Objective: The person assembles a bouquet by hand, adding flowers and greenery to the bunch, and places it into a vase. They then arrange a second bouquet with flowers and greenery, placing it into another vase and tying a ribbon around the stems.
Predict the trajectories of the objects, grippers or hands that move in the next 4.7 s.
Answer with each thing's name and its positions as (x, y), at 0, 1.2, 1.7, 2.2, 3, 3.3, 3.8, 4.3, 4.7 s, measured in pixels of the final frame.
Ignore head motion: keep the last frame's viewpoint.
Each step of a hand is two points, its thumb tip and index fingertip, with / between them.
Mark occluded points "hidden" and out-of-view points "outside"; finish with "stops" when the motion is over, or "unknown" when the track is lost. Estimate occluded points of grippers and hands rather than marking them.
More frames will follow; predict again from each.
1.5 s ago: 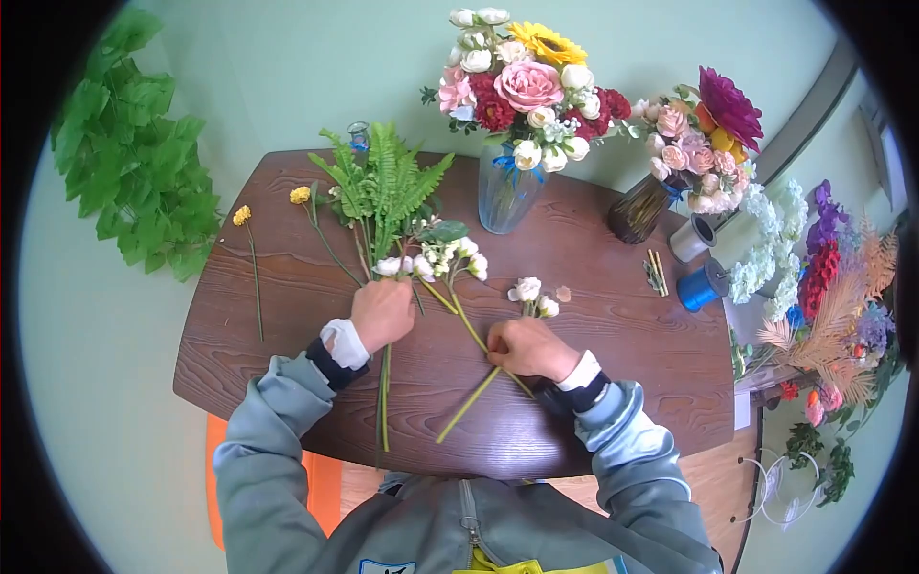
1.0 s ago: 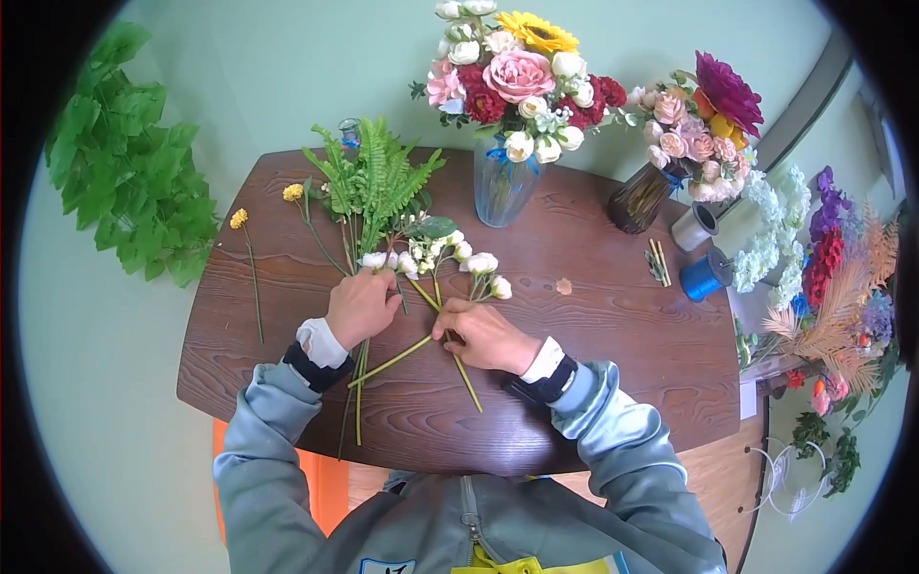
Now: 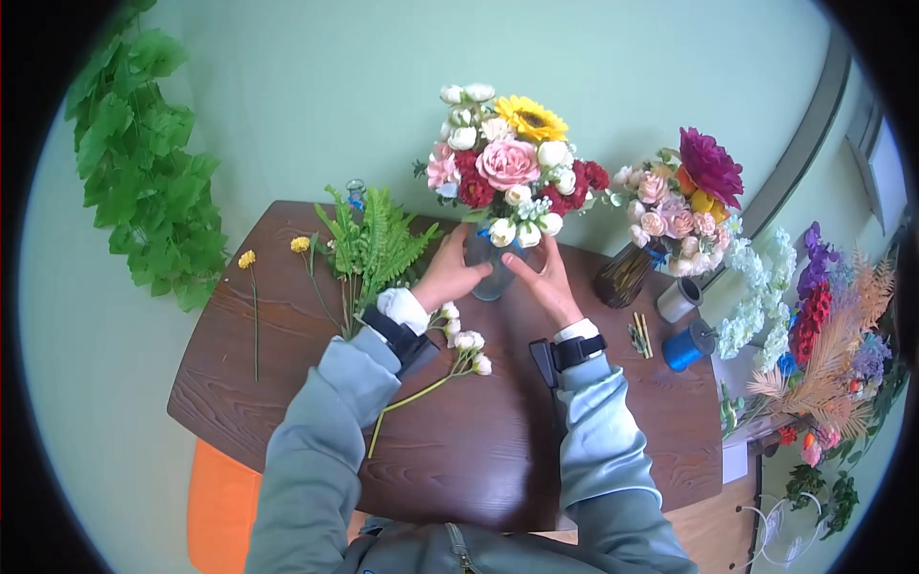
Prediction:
mixed bouquet with sunflower: (514, 162) (571, 298) (556, 313) (562, 302) (654, 310) (654, 310) (643, 304) (625, 304) (606, 299)
blue glass vase: (490, 267) hidden hidden hidden hidden hidden (539, 392) stops
left hand: (486, 270)/(463, 223) (515, 394)/(522, 356) (480, 379)/(487, 364) (537, 403)/(539, 380) (530, 316)/(546, 289) (625, 279)/(661, 254) (646, 274)/(643, 263) (596, 262)/(612, 245) (573, 269)/(598, 245)
right hand: (504, 260)/(537, 223) (579, 367)/(570, 339) (609, 364)/(588, 341) (591, 370)/(583, 343) (724, 332)/(728, 322) (720, 319)/(735, 287) (682, 296)/(679, 276) (662, 303)/(661, 248) (644, 289)/(631, 253)

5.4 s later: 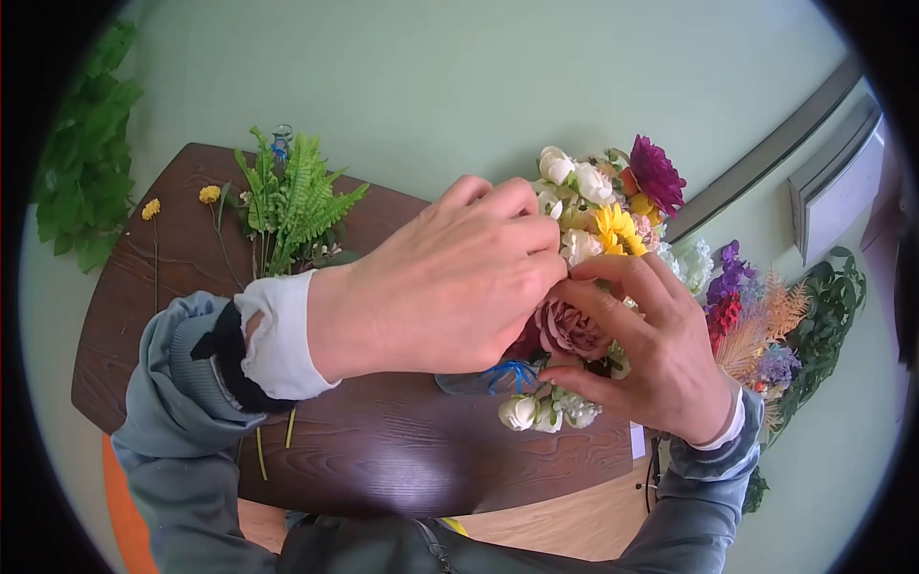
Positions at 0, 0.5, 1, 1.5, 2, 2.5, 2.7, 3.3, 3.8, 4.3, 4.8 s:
mixed bouquet with sunflower: (572, 287) (561, 287) (560, 290) (578, 291) (577, 291) (622, 296) (628, 299) (637, 308) (627, 313) stops
left hand: (510, 314)/(534, 274) (502, 336)/(527, 287) (496, 325)/(529, 288) (528, 367)/(570, 363) (527, 420)/(583, 395) (601, 404)/(645, 375) (620, 393)/(657, 366) (631, 385)/(663, 365) (656, 356)/(672, 337) (646, 352)/(660, 331) (650, 334)/(657, 322)
right hand: (564, 366)/(572, 298) (572, 325)/(577, 298) (583, 385)/(571, 366) (634, 380)/(631, 357) (616, 402)/(615, 381) (664, 375)/(674, 355) (665, 381)/(678, 355) (663, 373)/(679, 336) (654, 370)/(675, 311) (659, 361)/(670, 318) (657, 357)/(675, 309)

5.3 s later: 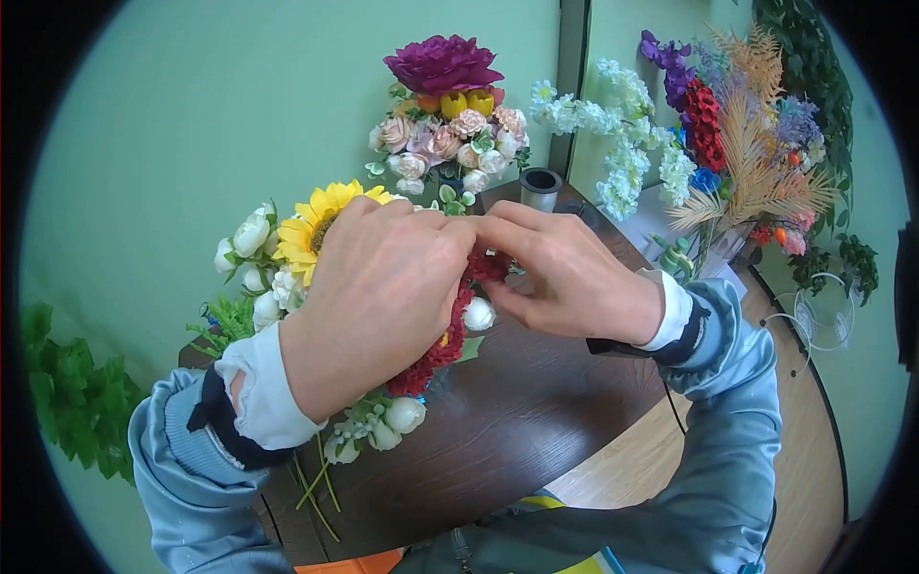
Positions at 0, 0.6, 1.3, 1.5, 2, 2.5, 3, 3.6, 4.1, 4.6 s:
mixed bouquet with sunflower: (356, 304) (352, 307) (355, 307) (354, 308) (350, 310) (355, 310) (356, 309) (365, 304) (354, 311) (315, 318)
left hand: (452, 265)/(450, 252) (453, 284)/(443, 266) (439, 270)/(435, 260) (443, 275)/(446, 263) (441, 281)/(441, 270) (445, 286)/(449, 273) (444, 287)/(447, 275) (388, 301)/(397, 280) (278, 302)/(280, 278) (226, 301)/(219, 270)
right hand: (493, 284)/(471, 237) (475, 274)/(474, 257) (492, 286)/(467, 256) (490, 285)/(466, 253) (495, 282)/(468, 253) (500, 321)/(467, 275) (484, 272)/(468, 278) (461, 243)/(443, 226) (457, 203)/(443, 188) (373, 276)/(348, 255)

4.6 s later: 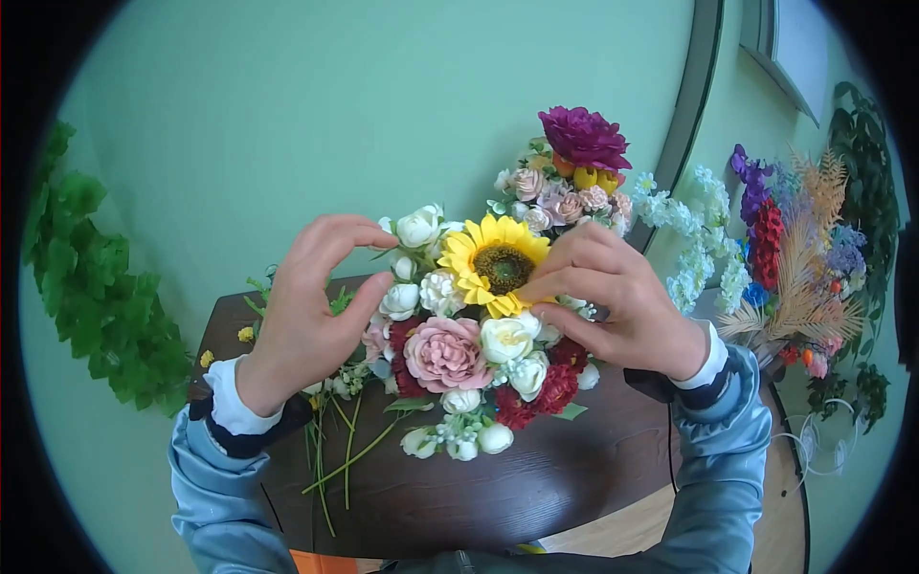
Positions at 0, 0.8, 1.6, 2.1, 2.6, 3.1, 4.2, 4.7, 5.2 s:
mixed bouquet with sunflower: (481, 327) (485, 329) (509, 312) (491, 303) (462, 260) (448, 256) stops
blue glass vase: hidden hidden (471, 405) (462, 387) (452, 368) (449, 360) (445, 367) stops
left hand: (380, 279)/(387, 247) (421, 318)/(443, 301) (348, 284)/(387, 270) (379, 335)/(418, 317) (453, 352)/(439, 312) (427, 352)/(421, 305) (450, 329)/(450, 297) stops
right hand: (548, 309)/(537, 286) (553, 262)/(538, 229) (534, 400)/(525, 370) (471, 421)/(482, 368) (449, 383)/(480, 322) (488, 348)/(489, 323) (537, 251)/(532, 230) (531, 266)/(528, 233) (527, 271)/(510, 218)

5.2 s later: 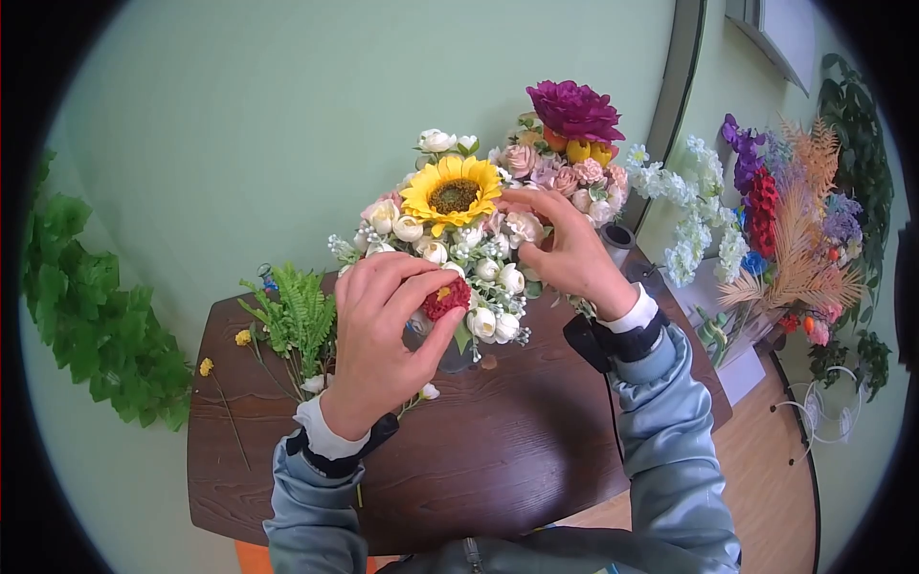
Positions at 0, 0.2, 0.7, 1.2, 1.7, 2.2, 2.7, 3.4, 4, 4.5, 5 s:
mixed bouquet with sunflower: (445, 237) (443, 237) (441, 243) (436, 244) (439, 244) (440, 241) (439, 244) (448, 246) (435, 248) (423, 250) (425, 256)
left hand: (450, 314)/(450, 281) (448, 315)/(445, 281) (440, 316)/(436, 284) (441, 317)/(435, 285) (438, 318)/(433, 285) (441, 320)/(436, 287) (441, 320)/(437, 287) (429, 332)/(436, 294) (392, 334)/(383, 310) (412, 336)/(399, 312) (371, 338)/(363, 322)
right hand: (527, 248)/(506, 195) (526, 242)/(508, 201) (518, 224)/(515, 209) (517, 250)/(504, 205) (525, 243)/(508, 207) (521, 238)/(516, 215) (512, 220)/(505, 193) (537, 291)/(532, 277) (506, 326)/(500, 305) (481, 310)/(468, 291) (545, 296)/(541, 274)

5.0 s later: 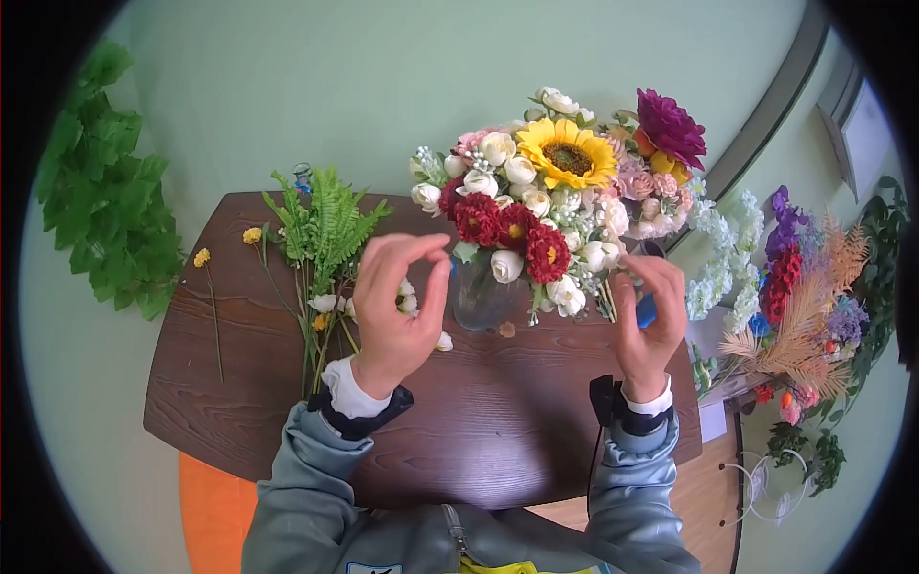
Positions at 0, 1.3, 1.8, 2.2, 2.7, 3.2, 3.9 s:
mixed bouquet with sunflower: (534, 204) (524, 213) (523, 212) (541, 210) (542, 209) (552, 206) (564, 212)
blue glass vase: (480, 298) (488, 311) stops
left hand: (441, 269)/(443, 249) (480, 280)/(481, 246) (468, 286)/(457, 248) (479, 272)/(397, 190) (492, 274)/(520, 252) (485, 286)/(518, 250) (511, 306)/(532, 265)
right hand: (621, 283)/(630, 261) (640, 289)/(650, 255) (589, 280)/(603, 251) (587, 277)/(607, 240) (586, 264)/(591, 244) (560, 303)/(554, 274) (553, 317)/(563, 291)

